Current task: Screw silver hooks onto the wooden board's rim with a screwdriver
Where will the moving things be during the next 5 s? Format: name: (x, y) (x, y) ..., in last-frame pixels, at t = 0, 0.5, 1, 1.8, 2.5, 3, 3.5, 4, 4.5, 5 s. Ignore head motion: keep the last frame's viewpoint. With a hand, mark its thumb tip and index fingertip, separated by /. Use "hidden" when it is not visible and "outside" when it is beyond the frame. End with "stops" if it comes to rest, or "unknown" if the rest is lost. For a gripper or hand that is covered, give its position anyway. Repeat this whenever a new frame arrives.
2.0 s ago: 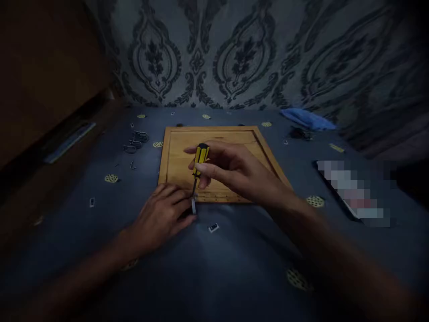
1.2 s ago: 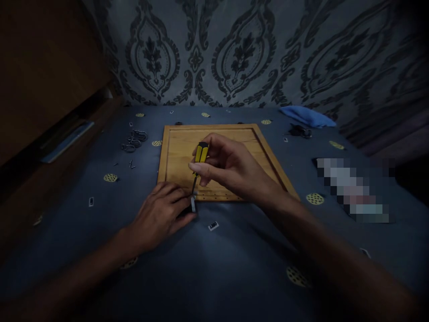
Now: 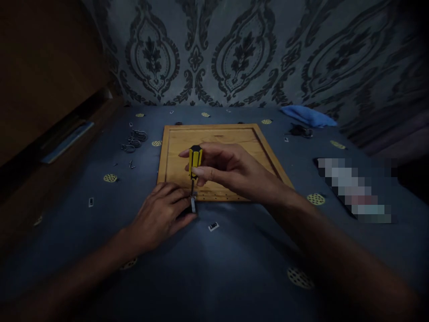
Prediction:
left hand: (195, 212)/(195, 204) (196, 211)/(195, 203) (195, 211)/(195, 204) (196, 209)/(195, 204) (195, 211)/(197, 203) (204, 172)/(208, 152) (207, 164)/(207, 154) (208, 166)/(213, 154) (208, 159)/(210, 147) (212, 169)/(225, 137)
right hand: (186, 171)/(193, 170) (186, 163)/(192, 163) (184, 164)/(195, 164) (184, 166)/(192, 174) (187, 170)/(194, 178) (191, 168)/(200, 182) (203, 206)/(199, 198) (202, 209)/(189, 201) (203, 208)/(192, 201) (196, 176)/(192, 143)

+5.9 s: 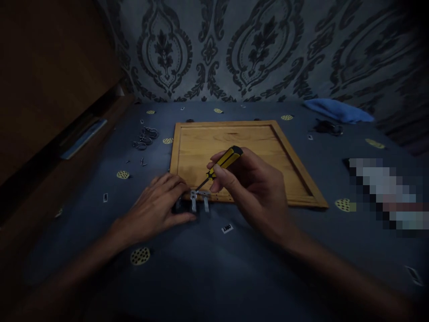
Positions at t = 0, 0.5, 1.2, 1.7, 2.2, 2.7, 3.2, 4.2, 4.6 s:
yellow and black screwdriver: (218, 167) (211, 171) (198, 174) (195, 169) (200, 171) (197, 172) (206, 165) (204, 170) (202, 173)
left hand: (197, 216)/(192, 193) (196, 214)/(191, 194) (195, 214)/(190, 198) (196, 214)/(190, 198) (196, 215)/(187, 201) (196, 215)/(190, 198) (197, 214)/(191, 197) stops
right hand: (210, 165)/(213, 166) (204, 169)/(208, 172) (183, 174)/(200, 176) (181, 170)/(194, 176) (185, 173)/(194, 172) (186, 172)/(197, 181) (188, 165)/(199, 168) (190, 170)/(198, 176) (189, 176)/(194, 178)

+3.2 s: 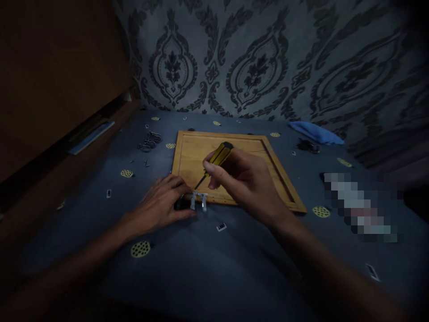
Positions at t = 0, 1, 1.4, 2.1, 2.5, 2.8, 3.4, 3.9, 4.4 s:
yellow and black screwdriver: (212, 165) (208, 170) (206, 173) (207, 172) (205, 174) (207, 175) (201, 172) stops
left hand: (197, 212)/(191, 197) (194, 212)/(192, 194) (194, 211)/(192, 195) (194, 212)/(191, 196) (196, 195)/(198, 171) (217, 176)/(241, 168) (209, 166)/(222, 162) (217, 169)/(217, 162) (213, 167)/(214, 159)
right hand: (200, 163)/(205, 168) (197, 169)/(203, 176) (196, 173)/(198, 177) (196, 173)/(199, 178) (196, 175)/(202, 182) (200, 178)/(204, 188) (200, 214)/(197, 184) (201, 211)/(196, 190) (201, 211)/(196, 190)

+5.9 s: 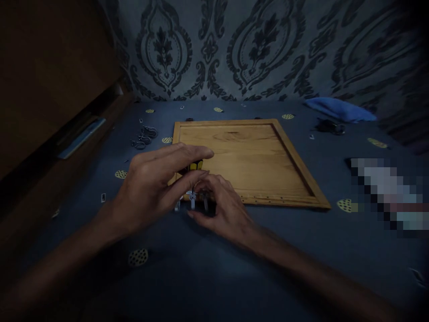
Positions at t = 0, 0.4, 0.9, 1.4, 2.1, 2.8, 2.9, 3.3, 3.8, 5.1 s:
yellow and black screwdriver: (194, 172) (190, 165) (193, 170) (193, 172) (197, 174) (200, 175) (200, 175) (201, 174) (195, 171) (199, 173)
left hand: (204, 171)/(215, 155) (196, 159)/(206, 142) (203, 166)/(212, 151) (203, 169)/(218, 154) (207, 173)/(215, 162) (212, 174)/(218, 167) (213, 175)/(218, 166) (215, 175)/(215, 160) (206, 168)/(210, 154) (208, 177)/(220, 158)

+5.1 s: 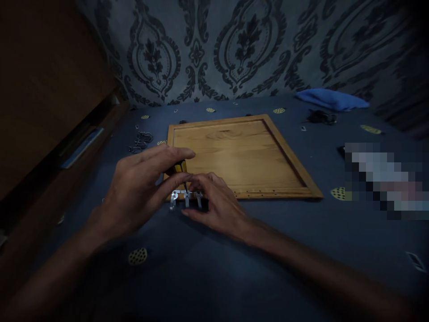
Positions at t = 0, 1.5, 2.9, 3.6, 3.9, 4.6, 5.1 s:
yellow and black screwdriver: (182, 172) (178, 171) (177, 173) (177, 170) (172, 162) (167, 170) (164, 174)
left hand: (191, 174)/(200, 156) (183, 173)/(199, 155) (192, 178)/(184, 167) (186, 176)/(188, 162) (173, 165)/(182, 147) (170, 171)/(179, 154) (164, 176)/(182, 161)

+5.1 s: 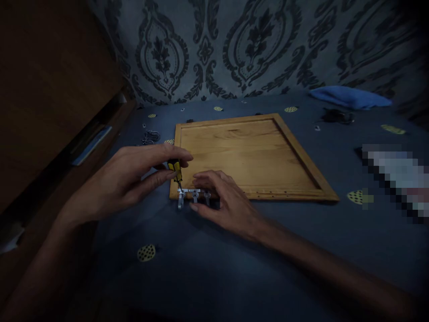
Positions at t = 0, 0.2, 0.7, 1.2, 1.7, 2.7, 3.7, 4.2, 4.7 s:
left hand: (176, 175)/(194, 160) (174, 175)/(192, 162) (167, 176)/(190, 163) (168, 178)/(188, 164) (173, 174)/(183, 164) (174, 173)/(190, 160) (171, 172)/(186, 157) (175, 176)/(197, 166) (178, 172)/(189, 156)
right hand: (192, 204)/(191, 180) (189, 197)/(184, 175) (188, 197)/(181, 179) stops

